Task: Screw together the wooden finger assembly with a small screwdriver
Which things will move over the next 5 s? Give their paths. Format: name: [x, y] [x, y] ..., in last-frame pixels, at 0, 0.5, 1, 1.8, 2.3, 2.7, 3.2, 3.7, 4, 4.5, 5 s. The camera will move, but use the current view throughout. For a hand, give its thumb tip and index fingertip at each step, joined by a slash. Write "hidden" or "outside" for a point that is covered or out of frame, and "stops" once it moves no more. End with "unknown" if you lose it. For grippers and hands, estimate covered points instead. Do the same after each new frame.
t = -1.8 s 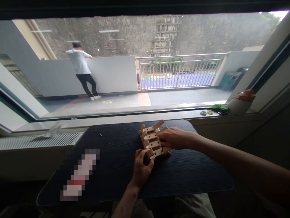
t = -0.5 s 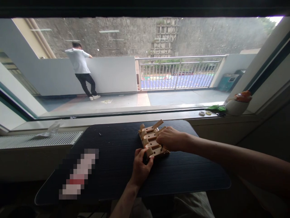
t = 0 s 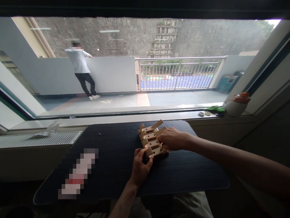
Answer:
small black-handled screwdriver: [162, 145] [161, 146] [161, 147] [161, 147] [162, 145] [161, 146] [174, 140] [174, 140] [169, 141] [163, 141] [157, 141]
right hand: [165, 146]/[164, 145] [162, 143]/[162, 145] [164, 144]/[163, 146] [163, 144]/[163, 145] [166, 146]/[164, 146] [162, 142]/[163, 144] [175, 141]/[172, 142] [176, 141]/[176, 138] [170, 141]/[172, 141] [161, 141]/[161, 144] [156, 142]/[153, 144]

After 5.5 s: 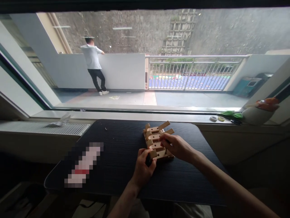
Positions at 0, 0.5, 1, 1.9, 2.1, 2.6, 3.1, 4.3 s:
small black-handled screwdriver: [166, 144] [168, 144] [169, 145] [169, 146] [170, 147] [170, 147] [170, 147] [173, 143]
right hand: [163, 141]/[161, 143] [167, 143]/[169, 144] [169, 143]/[170, 144] [168, 144]/[171, 143] [168, 141]/[172, 141] [169, 143]/[172, 143] [170, 144]/[170, 144] [173, 146]/[170, 139]

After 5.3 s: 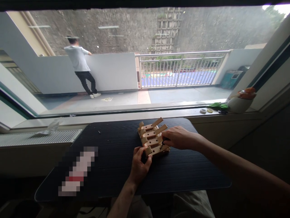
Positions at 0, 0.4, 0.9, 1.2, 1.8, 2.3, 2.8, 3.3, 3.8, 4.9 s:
right hand: [165, 141]/[166, 142] [166, 144]/[163, 138] [163, 139]/[167, 141] [164, 144]/[163, 138] [160, 136]/[165, 139] [161, 138]/[165, 141] [168, 143]/[164, 142] [164, 143]/[165, 139] [163, 143]/[165, 142] [161, 141]/[163, 139]

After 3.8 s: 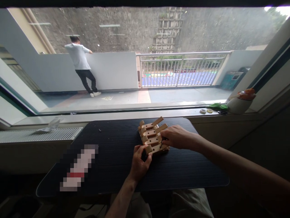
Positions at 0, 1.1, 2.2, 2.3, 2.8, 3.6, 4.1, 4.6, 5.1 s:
wooden four-finger assembly: [153, 137] [154, 137] [153, 138] [153, 137] [153, 137] [156, 137] [158, 137] [159, 138] [148, 149]
small black-handled screwdriver: [163, 140] [164, 139] [163, 140] [162, 139] [164, 142] [164, 146] [172, 129] [171, 137] [172, 143]
left hand: [150, 154]/[149, 147] [150, 154]/[149, 147] [149, 154]/[148, 147] [149, 154]/[148, 147] [149, 154]/[148, 147] [151, 152]/[147, 146] [154, 153]/[147, 141] [153, 155]/[149, 145] [137, 149]/[136, 145]
right hand: [164, 141]/[165, 141] [162, 139]/[164, 138] [164, 140]/[165, 141] [162, 139]/[164, 140] [167, 142]/[165, 143] [165, 145]/[162, 145] [179, 131]/[175, 128] [172, 140]/[173, 138] [162, 155]/[161, 152]

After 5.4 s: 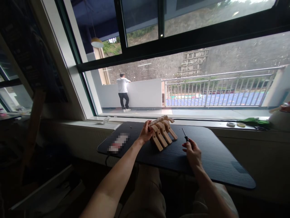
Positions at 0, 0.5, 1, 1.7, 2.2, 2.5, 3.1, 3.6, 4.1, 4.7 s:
wooden four-finger assembly: [162, 132] [162, 134] [164, 135] [162, 131] [153, 130] [151, 136] [152, 141] [154, 143] [155, 142] hidden
small black-handled screwdriver: [186, 138] [168, 143] [176, 143] [178, 141] [178, 141] [179, 139] [177, 141] [176, 141] [178, 143] [176, 143]
left hand: [154, 131]/[152, 122] [157, 139]/[155, 135] [156, 134]/[155, 121] [159, 117]/[157, 116] [145, 139]/[142, 134] [144, 148]/[138, 137] [131, 141]/[132, 132] [159, 137]/[162, 133] [170, 133]/[169, 134] unknown
right hand: [187, 141]/[188, 138] [168, 146]/[168, 142] [174, 143]/[174, 142] [180, 142]/[180, 141] [180, 143]/[180, 140] [180, 142]/[181, 139] [180, 143]/[178, 141] [179, 143]/[177, 141] [181, 145]/[180, 142] [177, 146]/[177, 143]

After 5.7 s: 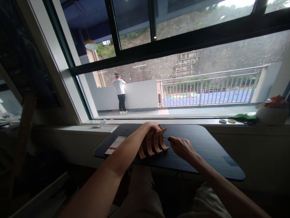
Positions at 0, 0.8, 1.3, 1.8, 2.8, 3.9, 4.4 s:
left hand: [159, 134]/[159, 134] [164, 132]/[162, 132] [164, 131]/[163, 131] [164, 130]/[163, 129] [157, 132]/[159, 131] unknown

